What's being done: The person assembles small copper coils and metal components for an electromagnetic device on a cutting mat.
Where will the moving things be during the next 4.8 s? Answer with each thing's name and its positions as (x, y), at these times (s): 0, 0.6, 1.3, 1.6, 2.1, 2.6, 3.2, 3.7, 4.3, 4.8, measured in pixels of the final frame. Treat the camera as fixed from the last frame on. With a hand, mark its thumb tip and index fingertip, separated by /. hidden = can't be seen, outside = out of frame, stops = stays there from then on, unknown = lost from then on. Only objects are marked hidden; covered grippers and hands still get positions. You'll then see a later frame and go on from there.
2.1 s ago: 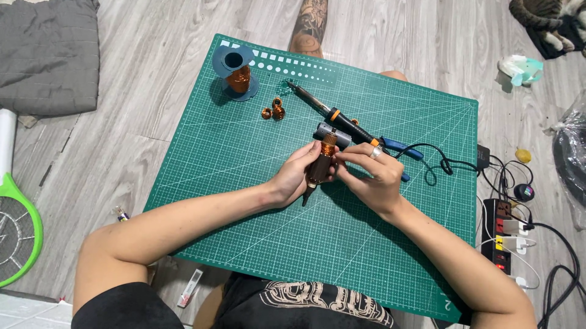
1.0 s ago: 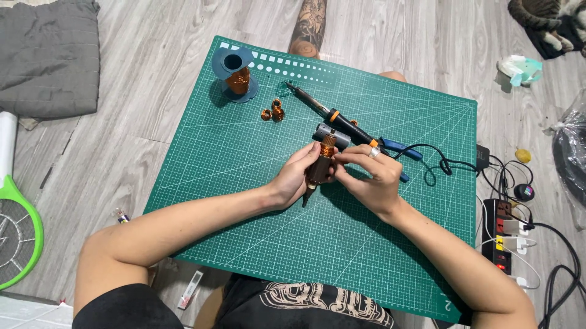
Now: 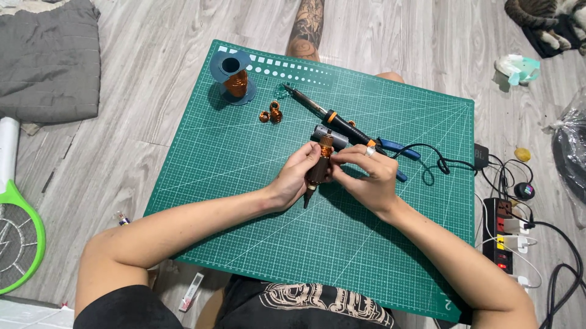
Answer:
left hand: (315, 146)/(329, 153) (316, 145)/(330, 152) (322, 150)/(333, 155) (323, 151)/(334, 155) (319, 146)/(332, 152) (315, 144)/(334, 149) (317, 144)/(336, 153) (317, 145)/(334, 156) (317, 143)/(335, 156) (330, 161)/(340, 155)

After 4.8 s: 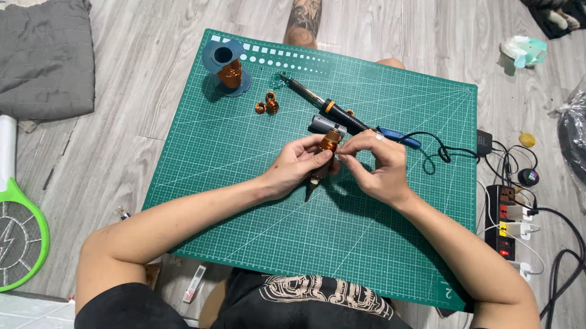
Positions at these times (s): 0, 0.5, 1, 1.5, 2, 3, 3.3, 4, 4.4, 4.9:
left hand: (329, 153)/(339, 147) (319, 141)/(336, 131) (322, 145)/(337, 130) (322, 144)/(336, 130) (325, 147)/(337, 129) stops
right hand: (343, 156)/(345, 153) (347, 149)/(347, 145) (340, 156)/(340, 149) (341, 155)/(359, 152) (341, 155)/(357, 150) (338, 157)/(352, 150) (337, 158)/(345, 147) (343, 157)/(337, 151) stops

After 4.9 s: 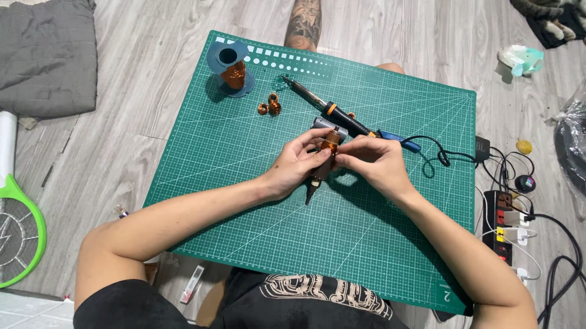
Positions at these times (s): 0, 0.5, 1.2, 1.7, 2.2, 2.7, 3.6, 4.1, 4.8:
left hand: (327, 149)/(334, 132) (327, 151)/(334, 131) (329, 154)/(335, 131) (331, 157)/(336, 133) (332, 159)/(338, 135) (328, 155)/(334, 133) (327, 152)/(330, 128) (328, 154)/(330, 128) (338, 165)/(329, 118)
right hand: (340, 160)/(338, 151) (342, 158)/(340, 150) (342, 158)/(352, 155) (342, 159)/(351, 154) (344, 158)/(353, 150) (341, 161)/(338, 152) (337, 161)/(336, 152) (340, 156)/(342, 149) (344, 148)/(346, 145)

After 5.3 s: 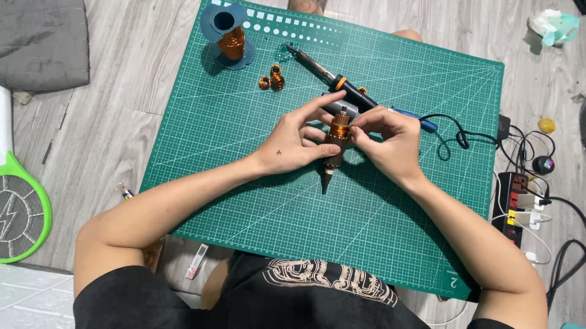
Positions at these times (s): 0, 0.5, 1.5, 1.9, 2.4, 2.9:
brown pen-shaped tool wound with copper wire: (334, 148) (337, 143) (338, 145) (336, 135) (329, 118) (334, 130)
left hand: (337, 151)/(344, 93) (341, 148)/(338, 82) (341, 148)/(340, 72) (341, 140)/(337, 68) (333, 120)/(317, 62) (336, 126)/(321, 68)
right hand: (353, 129)/(355, 126) (354, 126)/(355, 124) (357, 125)/(360, 123) (355, 125)/(357, 123) (356, 124)/(357, 122) (346, 144)/(342, 119)

